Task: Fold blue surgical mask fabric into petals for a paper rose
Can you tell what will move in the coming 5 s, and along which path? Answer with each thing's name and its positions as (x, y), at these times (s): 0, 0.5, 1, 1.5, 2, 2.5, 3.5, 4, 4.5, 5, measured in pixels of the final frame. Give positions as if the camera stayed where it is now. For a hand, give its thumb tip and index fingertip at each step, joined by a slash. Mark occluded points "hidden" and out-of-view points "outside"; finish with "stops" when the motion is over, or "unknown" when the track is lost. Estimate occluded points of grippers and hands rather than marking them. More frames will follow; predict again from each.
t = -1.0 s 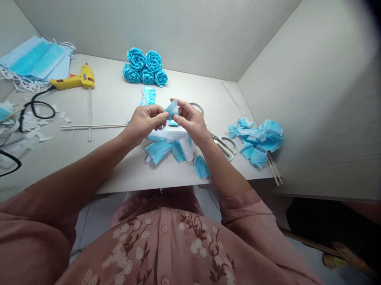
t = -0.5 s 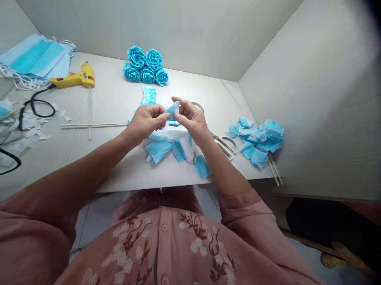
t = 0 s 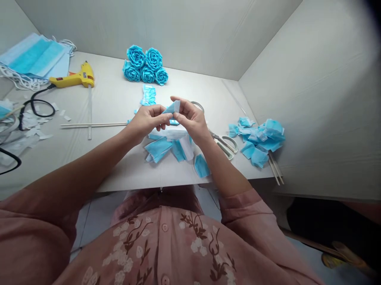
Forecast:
left hand: (174, 116)/(168, 120) (173, 120)/(166, 124) (174, 115)/(165, 120) (175, 114)/(166, 120) (173, 114)/(166, 119) (169, 106)/(165, 114) (168, 112)/(165, 113) stops
right hand: (172, 112)/(168, 98) (171, 111)/(171, 111) (176, 111)/(167, 110) (174, 112)/(165, 108) (173, 109)/(168, 97) (172, 111)/(169, 99) (214, 127)/(209, 125) (210, 127)/(207, 128) (212, 126)/(209, 129) (215, 123)/(213, 125)

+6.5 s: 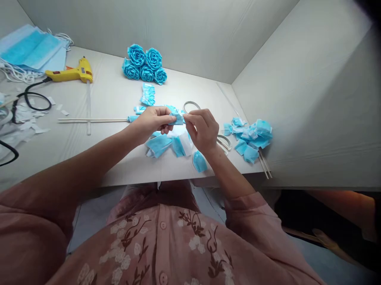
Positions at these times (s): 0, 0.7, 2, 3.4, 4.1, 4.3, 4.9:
small folded blue mask-fabric petal: (178, 119) (175, 119) (172, 105) (172, 106) (177, 116) (181, 119) (179, 121)
left hand: (178, 121)/(171, 121) (177, 120)/(170, 122) (174, 117)/(169, 117) (174, 110)/(169, 118) (178, 120)/(171, 126) (180, 124)/(171, 129) (178, 125)/(172, 129)
right hand: (187, 117)/(182, 118) (183, 120)/(176, 122) (176, 109)/(174, 94) (205, 127)/(202, 128) (205, 118)/(204, 120) (192, 119)/(188, 120) (187, 120)/(182, 122)

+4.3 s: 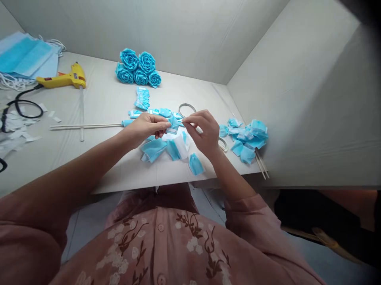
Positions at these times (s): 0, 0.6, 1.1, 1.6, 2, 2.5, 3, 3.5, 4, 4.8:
small folded blue mask-fabric petal: (175, 123) (173, 124) (170, 126) (165, 120) (166, 115) (163, 109) (170, 113) (167, 110) (166, 111) (164, 108)
left hand: (173, 128)/(165, 133) (172, 129)/(166, 133) (173, 126)/(168, 130) (168, 118)/(163, 123) (169, 116)/(163, 122) (166, 119)/(161, 121) (170, 120)/(164, 122) (165, 114)/(159, 118) (165, 115)/(159, 115) (164, 111)/(159, 113)
right hand: (185, 122)/(182, 123) (180, 124)/(176, 126) (179, 123)/(174, 127) (180, 117)/(168, 119) (170, 115)/(165, 99) (168, 107)/(165, 94) (166, 111)/(164, 96) (173, 105)/(169, 95) (171, 107)/(167, 95) (167, 113)/(165, 96)

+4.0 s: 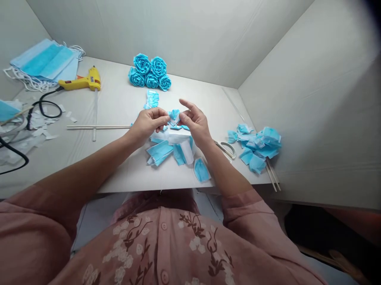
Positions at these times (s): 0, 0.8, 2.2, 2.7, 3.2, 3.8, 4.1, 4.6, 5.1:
small folded blue mask-fabric petal: (174, 116) (174, 113) hidden (135, 106) stops
blue and white layered mask-fabric piece: (179, 155) (179, 155) (179, 155) (179, 154) (230, 125) (187, 120) (181, 124) (175, 127) (175, 129)
left hand: (173, 120)/(168, 120) (172, 116)/(167, 118) (150, 116)/(152, 111) (170, 150)/(179, 136) (180, 152)/(189, 143) (182, 118)/(177, 125) (175, 115)/(170, 122) (177, 126)/(174, 106) (175, 127)/(175, 109)
right hand: (180, 112)/(177, 99) (175, 117)/(174, 101) (202, 102)/(197, 94) (182, 150)/(181, 130) (224, 120)/(225, 109) (186, 114)/(184, 100) (187, 120)/(185, 99) (181, 124)/(181, 101) (186, 119)/(182, 118)

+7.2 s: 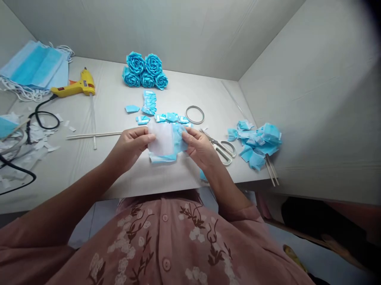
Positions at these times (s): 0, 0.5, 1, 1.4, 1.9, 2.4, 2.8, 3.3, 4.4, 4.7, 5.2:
blue and white layered mask-fabric piece: (167, 138) (169, 136) (178, 144) (181, 145) (180, 139) (178, 140) (178, 159) (179, 163) (182, 154) (182, 159) (183, 165)
left hand: (158, 137)/(149, 145) (152, 131)/(154, 139) (174, 130)/(177, 126) (174, 137)/(168, 139) (171, 137)/(167, 141) (172, 139)/(172, 134) (174, 153)/(170, 156) (173, 163)/(169, 166) (174, 156)/(170, 159) (176, 159)/(171, 160) (177, 164)/(171, 162)
right hand: (183, 129)/(179, 131) (187, 127)/(188, 127) (182, 139)/(180, 125) (190, 133)/(181, 125) (186, 131)/(193, 112) (179, 133)/(185, 113) (184, 144)/(185, 124) (183, 149)/(187, 130) (178, 152)/(178, 130) (178, 156)/(181, 139) (182, 160)/(181, 138)

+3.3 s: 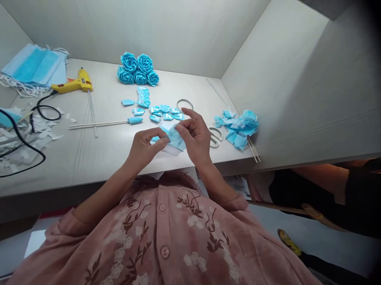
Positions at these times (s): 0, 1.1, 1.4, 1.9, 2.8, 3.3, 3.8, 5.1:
blue and white layered mask-fabric piece: (173, 139) (175, 132) (176, 135) (176, 138) (161, 129) (160, 128) (167, 130) (171, 129)
left hand: (168, 139)/(165, 143) (168, 133)/(166, 137) (170, 135)/(167, 137) (171, 137)/(166, 137) (153, 121)/(149, 130) (153, 122)/(150, 132) (144, 120)/(146, 128) (172, 132)/(163, 114)
right hand: (176, 124)/(178, 110) (172, 131)/(170, 112) (172, 132)/(174, 119) (175, 130)/(174, 118) (168, 133)/(170, 137) (163, 130)/(163, 128) (177, 124)/(178, 129) (180, 124)/(181, 118)

